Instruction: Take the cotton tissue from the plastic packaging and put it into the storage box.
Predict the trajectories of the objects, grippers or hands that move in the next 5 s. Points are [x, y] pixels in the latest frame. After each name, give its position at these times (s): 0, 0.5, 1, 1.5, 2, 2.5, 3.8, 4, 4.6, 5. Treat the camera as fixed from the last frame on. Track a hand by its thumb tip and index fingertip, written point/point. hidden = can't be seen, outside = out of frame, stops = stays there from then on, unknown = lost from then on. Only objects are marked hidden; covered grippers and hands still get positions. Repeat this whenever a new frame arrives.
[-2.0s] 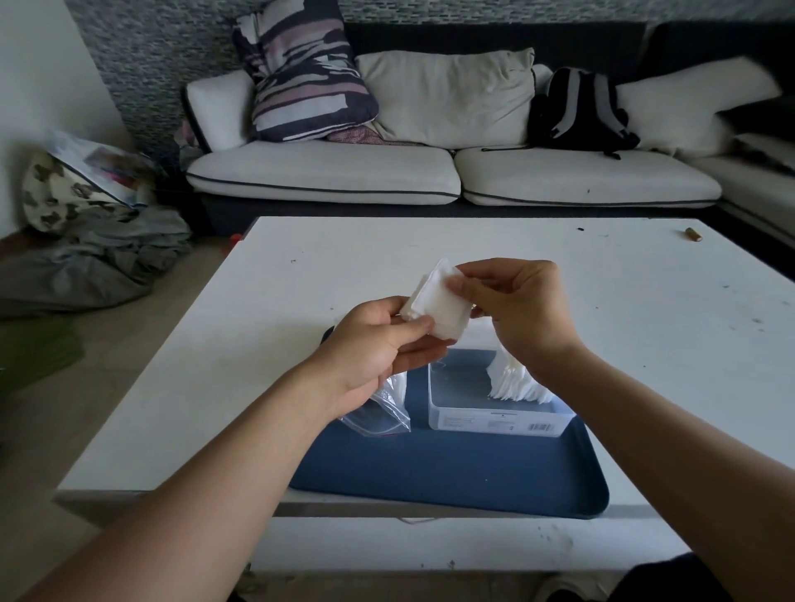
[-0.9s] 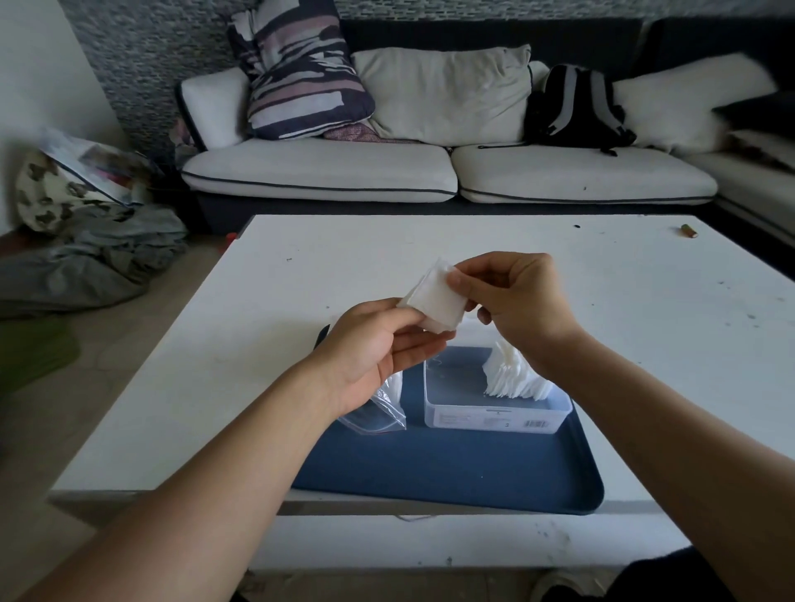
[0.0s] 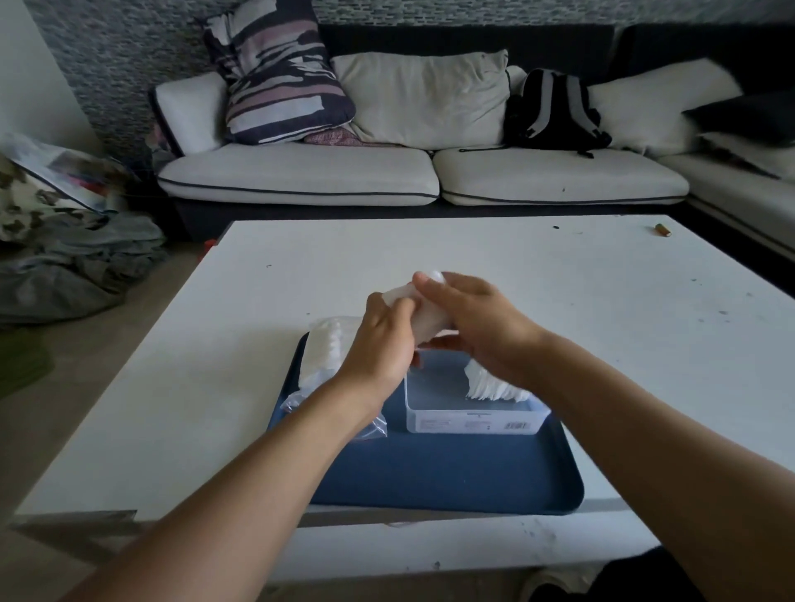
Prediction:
clear plastic bag of cotton tissues: [328, 362] [328, 362] [328, 362] [328, 362] [324, 370] [320, 350] [342, 398] stops
small stack of white cotton tissues: [422, 310] [456, 368] [467, 378] [461, 385] [460, 373] stops
left hand: [408, 289]/[410, 300] [449, 400]/[437, 380] [449, 425]/[433, 419] [438, 415]/[430, 396] [305, 377]/[301, 381] [307, 342]/[298, 353] [386, 326]/[393, 313] [378, 331]/[388, 306] [367, 326]/[393, 312] [365, 315]/[392, 312]
right hand: [416, 279]/[405, 307] [455, 354]/[470, 357] [457, 353]/[484, 353] [440, 364]/[452, 377] [342, 394]/[336, 378] [338, 361]/[338, 324] [400, 313]/[391, 307] [406, 306]/[405, 301] [405, 308]/[406, 306] [400, 315]/[402, 310]

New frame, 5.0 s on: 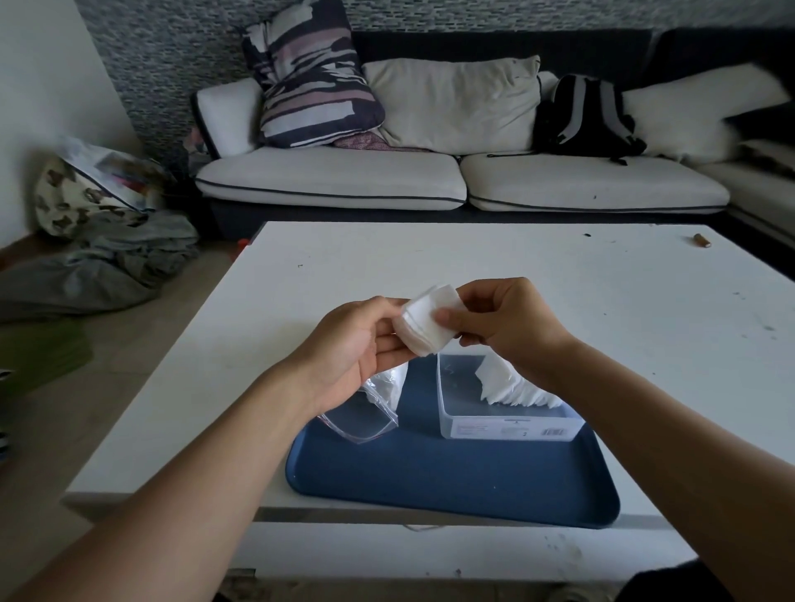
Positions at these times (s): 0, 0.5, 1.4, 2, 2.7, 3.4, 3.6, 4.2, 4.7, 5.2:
clear plastic bag of cotton tissues: [378, 398] [378, 398] [378, 398] [378, 398] [378, 398] [378, 398] [378, 398] [384, 358] [384, 373] [384, 372]
small stack of white cotton tissues: [430, 319] [435, 297] [448, 326] [487, 324] [481, 387] hidden hidden hidden hidden hidden
left hand: [403, 316]/[429, 314] [406, 320]/[422, 307] [435, 314]/[445, 300] [466, 334]/[449, 309] [477, 440]/[463, 438] [421, 402]/[418, 374] [335, 414]/[315, 364] [367, 334]/[351, 352] [367, 372]/[354, 361] [365, 362]/[350, 353]
right hand: [437, 318]/[439, 313] [468, 271]/[468, 272] [448, 264]/[440, 287] [480, 312]/[498, 329] [485, 367]/[497, 359] [445, 362]/[454, 376] [373, 382]/[366, 387] [424, 364]/[404, 337] [409, 373]/[398, 365] [406, 359]/[409, 341]

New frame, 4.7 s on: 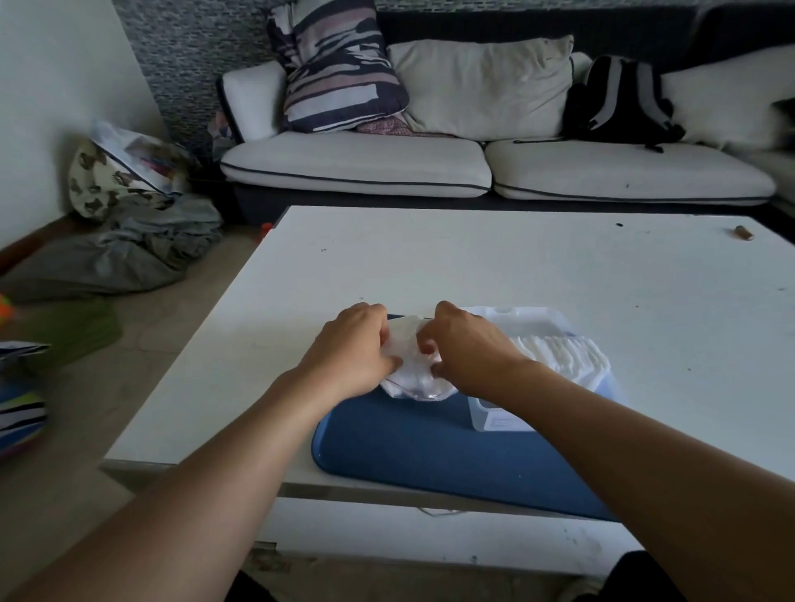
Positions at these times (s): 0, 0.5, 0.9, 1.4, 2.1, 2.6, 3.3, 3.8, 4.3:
small stack of white cotton tissues: hidden [429, 341] [458, 314] [455, 307] [457, 301] [469, 306] [503, 378] [499, 373] hidden
left hand: [393, 356]/[381, 344] [391, 346]/[376, 336] [472, 281]/[448, 272] [459, 300]/[474, 301] [446, 299]/[447, 274] [448, 295]/[441, 270] [485, 405]/[491, 404] [473, 394]/[488, 387] [486, 410]/[497, 407]
right hand: [435, 358]/[425, 350] [435, 343]/[440, 325] [466, 321]/[450, 283] [455, 258]/[434, 279] [446, 285]/[429, 292] [465, 286]/[459, 297] [495, 353]/[510, 343] [497, 349]/[492, 365] [500, 379]/[503, 381]

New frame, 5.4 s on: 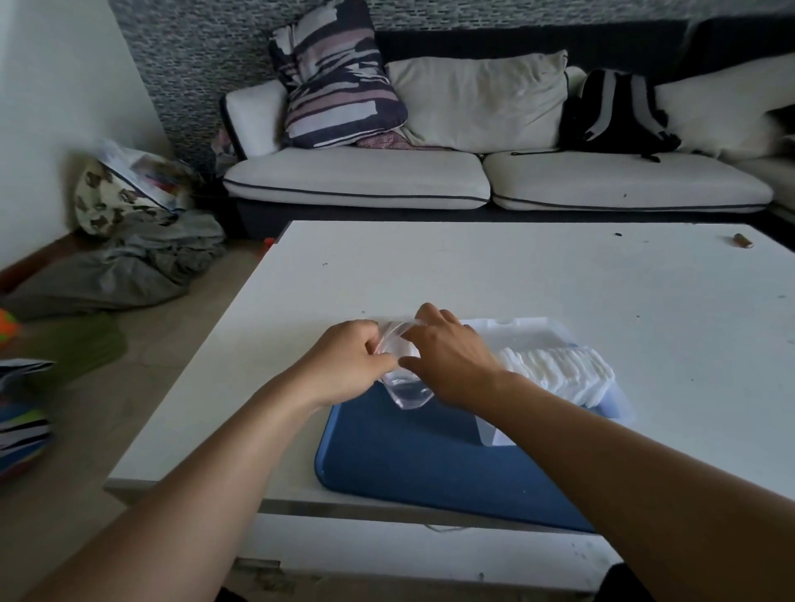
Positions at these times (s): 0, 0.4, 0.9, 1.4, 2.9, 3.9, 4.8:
small stack of white cotton tissues: hidden hidden [455, 316] [457, 312] [462, 306] [475, 314] [500, 395]
left hand: [389, 360]/[372, 363] [380, 358]/[365, 364] [426, 300]/[417, 290] [452, 297]/[458, 299] [454, 306]/[467, 296] [459, 296]/[463, 285] [480, 417]/[486, 425]
right hand: [401, 358]/[398, 332] [401, 371]/[396, 345] [459, 328]/[443, 315] [483, 306]/[486, 309] [477, 276]/[486, 268] [469, 283]/[453, 289] [489, 371]/[494, 359]

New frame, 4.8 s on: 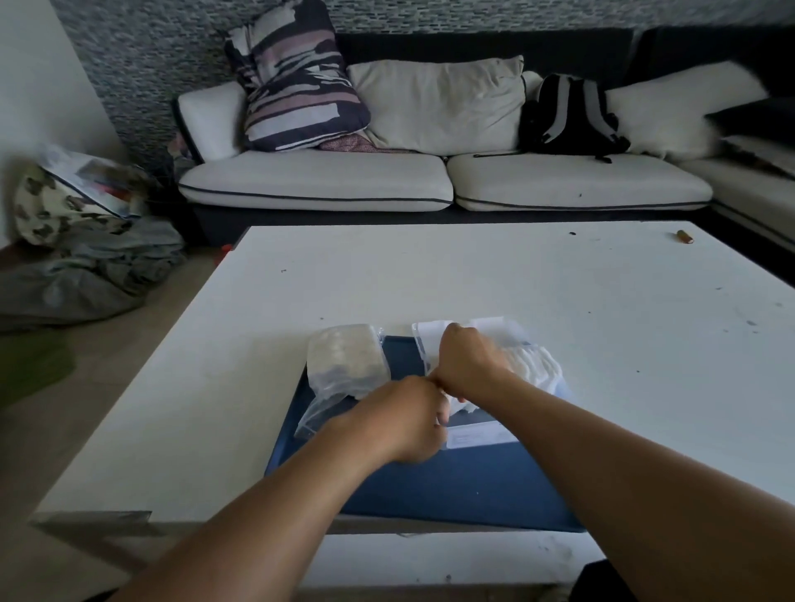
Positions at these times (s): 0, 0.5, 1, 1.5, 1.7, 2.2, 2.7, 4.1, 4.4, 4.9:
small stack of white cotton tissues: hidden hidden hidden hidden hidden hidden hidden [407, 312] [409, 314] [453, 303]
left hand: [433, 421]/[440, 428] [429, 422]/[414, 434] [438, 429]/[435, 438] [441, 428]/[431, 433] [449, 427]/[447, 430] [334, 427]/[309, 416] [326, 361]/[308, 372] [385, 282]/[404, 293] [401, 289]/[393, 293] [402, 282]/[428, 311]
right hand: [445, 373]/[449, 361] [438, 366]/[453, 337] [452, 394]/[429, 391] [451, 387]/[444, 371] [443, 385]/[436, 379] [348, 422]/[335, 412] [390, 364]/[377, 345] [405, 311]/[391, 303] [418, 297]/[392, 311] [443, 301]/[435, 309]

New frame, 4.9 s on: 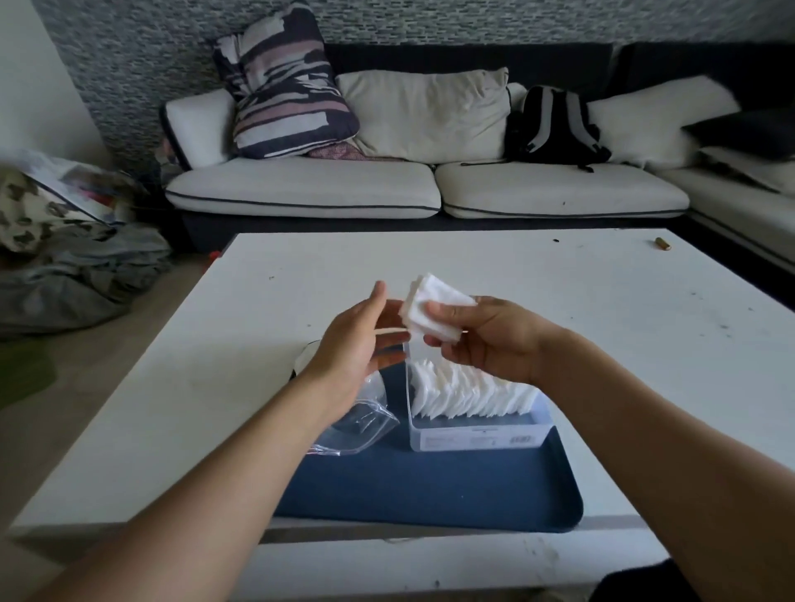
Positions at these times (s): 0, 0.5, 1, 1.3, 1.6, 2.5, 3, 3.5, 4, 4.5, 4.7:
clear plastic bag of cotton tissues: [358, 407] [358, 407] [358, 407] [358, 407] [358, 407] [358, 407] [358, 407] [358, 407] [299, 373] [300, 389] [300, 390]
small stack of white cotton tissues: [436, 309] [456, 318] [427, 352] [443, 385] [442, 402] [438, 386] hidden hidden hidden hidden hidden
left hand: [386, 289]/[412, 317] [419, 386]/[410, 382] [437, 402]/[436, 382] [438, 403]/[412, 418] [438, 415]/[427, 417] [431, 409]/[426, 368] [430, 402]/[438, 355] [326, 375]/[329, 319] [302, 357]/[312, 359] [298, 360]/[296, 370] [292, 360]/[290, 370]
right hand: [426, 308]/[419, 316] [449, 315]/[450, 323] [426, 353]/[433, 366] [436, 377]/[453, 388] [444, 372]/[451, 367] [468, 413]/[468, 425] [447, 412]/[446, 422] [364, 418]/[352, 421] [345, 387]/[338, 347] [339, 402]/[334, 376] [335, 411]/[331, 396]

